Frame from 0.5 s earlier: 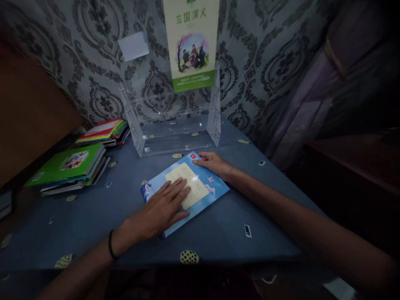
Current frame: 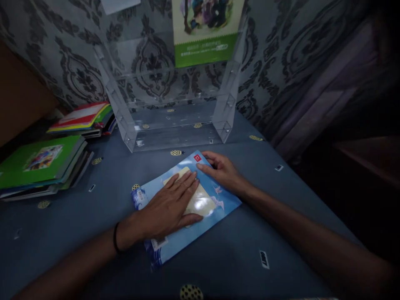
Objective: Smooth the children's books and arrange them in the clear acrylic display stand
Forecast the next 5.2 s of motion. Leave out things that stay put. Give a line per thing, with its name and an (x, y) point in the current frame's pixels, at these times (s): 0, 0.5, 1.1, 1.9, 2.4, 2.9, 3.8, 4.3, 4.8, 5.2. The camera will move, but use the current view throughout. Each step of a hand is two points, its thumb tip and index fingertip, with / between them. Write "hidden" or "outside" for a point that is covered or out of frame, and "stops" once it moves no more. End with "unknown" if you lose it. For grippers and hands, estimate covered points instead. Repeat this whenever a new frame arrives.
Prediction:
blue fairy tale book: (186, 205) (184, 201) (184, 203) (183, 201) (182, 200) (183, 200) (184, 194) (183, 198) (192, 211) (194, 209)
left hand: (204, 219)/(200, 182) (199, 200)/(200, 168) (199, 201)/(199, 171) (177, 201)/(179, 171) (153, 203)/(150, 172) (152, 201)/(150, 178) (153, 193)/(146, 183) (158, 198)/(144, 191) (169, 211)/(149, 217) (152, 198)/(142, 209)
right hand: (196, 166)/(192, 160) (198, 161)/(194, 157) (202, 166)/(198, 151) (198, 171)/(188, 165) (197, 173)/(187, 166) (197, 173)/(188, 165) (196, 173)/(189, 161) (192, 171)/(184, 159) (185, 168)/(170, 164) (171, 211)/(153, 203)

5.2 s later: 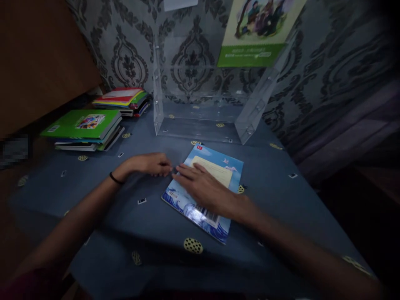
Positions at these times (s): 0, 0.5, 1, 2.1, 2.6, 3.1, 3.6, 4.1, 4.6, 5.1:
blue fairy tale book: (206, 188) (208, 185) (216, 186) (223, 189) (216, 194) (232, 171) (295, 161) (297, 170) (291, 94) outside
left hand: (173, 171)/(163, 177) (198, 154)/(203, 148) (197, 151)/(197, 151) (204, 148)/(192, 148) (203, 149)/(199, 142) (226, 122)/(214, 118) (377, 65)/(308, 93) (251, 125)/(230, 109) (268, 72)/(247, 81) unknown
right hand: (186, 185)/(171, 177) (176, 222)/(158, 211) (187, 234)/(171, 233) (205, 226)/(192, 214) (215, 193)/(213, 171) (194, 183)/(214, 140) (253, 167)/(280, 95) (393, 102)/(315, 116) outside/(335, 46) unknown

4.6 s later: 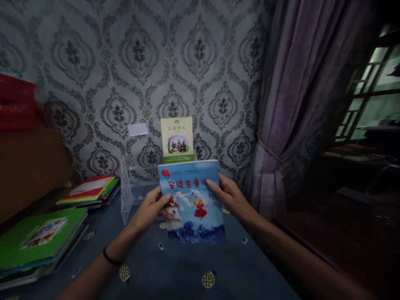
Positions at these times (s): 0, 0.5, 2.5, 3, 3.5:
blue fairy tale book: (191, 203) (181, 119) (177, 141) stops
left hand: (176, 195)/(174, 190) (168, 120)/(165, 118) unknown
right hand: (206, 179)/(199, 179) (195, 109)/(196, 108) (192, 144)/(190, 143) stops

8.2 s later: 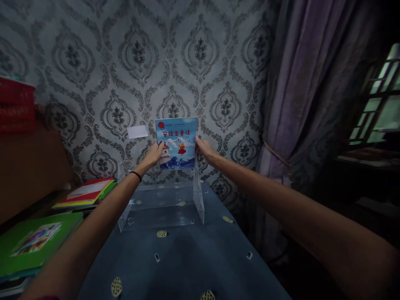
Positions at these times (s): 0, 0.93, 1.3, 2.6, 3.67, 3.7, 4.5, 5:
green Journey to the West book: (36, 240) (36, 240) (36, 240) (25, 239) (49, 253) (50, 254) (110, 273) (139, 299)
grey-blue thin booklet: hidden hidden hidden hidden hidden hidden (27, 275) (31, 258)
left hand: (163, 142)/(165, 144) (140, 243)/(146, 237) (127, 246)/(133, 242) (46, 259)/(45, 239) (70, 279)/(69, 266) (71, 285)/(71, 270) outside/(35, 281) outside/(27, 258)

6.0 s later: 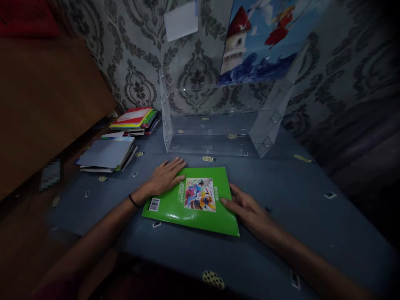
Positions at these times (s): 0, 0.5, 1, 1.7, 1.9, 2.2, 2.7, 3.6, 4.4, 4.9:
green Journey to the West book: (192, 197) (189, 198) (184, 200) (181, 183) (198, 196) (208, 210) (207, 209) (212, 208) stops
left hand: (185, 178)/(187, 164) (202, 235)/(201, 193) (187, 222)/(190, 203) (148, 171)/(163, 166) (160, 163)/(178, 168) (179, 172)/(180, 176) (176, 170)/(183, 168) (184, 172)/(188, 169) (224, 189)/(239, 189) (234, 255)/(262, 256)
right hand: (216, 201)/(210, 184) (215, 204)/(212, 187) (224, 198)/(220, 197) (216, 171)/(196, 159) (226, 176)/(215, 167) (226, 184)/(222, 188) (218, 188)/(210, 186) (224, 173)/(213, 167) (233, 161)/(222, 155) (231, 164)/(221, 157)

